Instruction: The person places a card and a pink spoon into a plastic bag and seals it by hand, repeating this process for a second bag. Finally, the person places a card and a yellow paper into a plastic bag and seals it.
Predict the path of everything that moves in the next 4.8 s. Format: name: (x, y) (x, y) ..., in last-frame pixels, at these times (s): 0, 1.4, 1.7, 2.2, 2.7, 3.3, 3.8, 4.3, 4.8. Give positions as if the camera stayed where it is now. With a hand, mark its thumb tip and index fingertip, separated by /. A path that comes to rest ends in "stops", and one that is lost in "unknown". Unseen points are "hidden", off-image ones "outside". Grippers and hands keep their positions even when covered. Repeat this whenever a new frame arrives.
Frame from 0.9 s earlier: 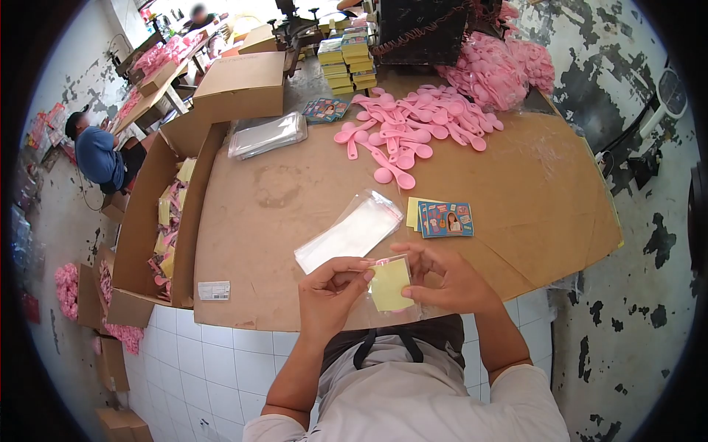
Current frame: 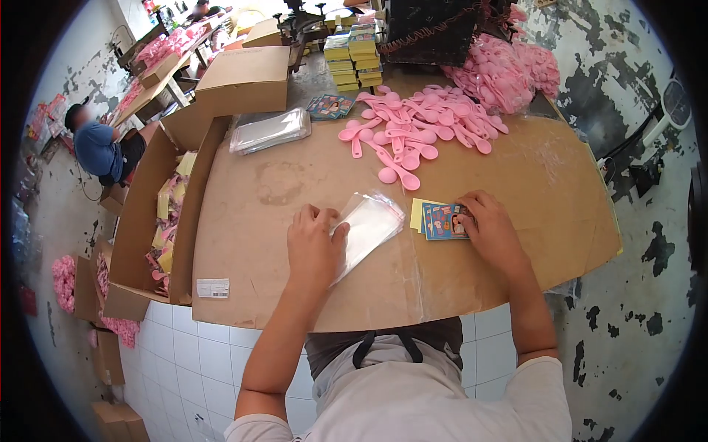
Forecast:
clear self-seal plastic bag: (361, 232) (387, 301) (392, 306) (389, 294) (387, 289) (390, 301) (399, 302) (401, 302) (397, 318)
blue picture card with yellow back: (449, 221) (410, 268) (405, 280) (390, 270) (381, 294) (386, 306) (397, 306) (400, 305) (398, 322)
pink plastic spoon: (399, 171) (399, 171) (399, 171) (399, 171) (399, 171) (415, 177) (421, 234) (410, 265) (391, 325)
left hand: (343, 225)/(333, 218) (392, 290)/(393, 287) (396, 295)/(394, 289) (387, 276)/(389, 269) (383, 275)/(384, 267) (385, 281)/(388, 268) (393, 281)/(398, 268) (396, 279)/(401, 270) (405, 284)/(416, 270)
right hand: (463, 218)/(462, 203) (430, 255)/(418, 245) (409, 270)/(397, 257) (405, 257)/(398, 244) (399, 209)/(393, 203) (421, 183)/(426, 173) (414, 224)/(415, 194) (413, 249)/(418, 225) (430, 278)/(418, 271)

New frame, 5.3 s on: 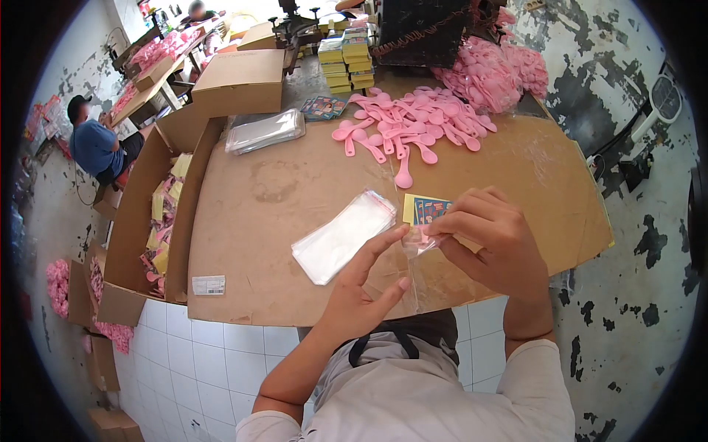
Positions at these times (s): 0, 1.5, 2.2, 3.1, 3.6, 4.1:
clear self-seal plastic bag: (414, 261) (393, 285) (396, 276) (395, 288) (388, 279) hidden
blue picture card with yellow back: hidden (392, 293) (395, 282) (394, 288) (387, 279) hidden
left hand: (405, 277)/(402, 233) (387, 259)/(388, 234) (384, 255)/(384, 236) (367, 273)/(377, 259) (368, 274)/(367, 250) (296, 211)/(286, 186)
right hand: (444, 238)/(443, 231) (566, 185)/(567, 172) (409, 265)/(402, 244) (413, 267)/(405, 262) (404, 285)/(391, 245) (441, 235)/(438, 209)

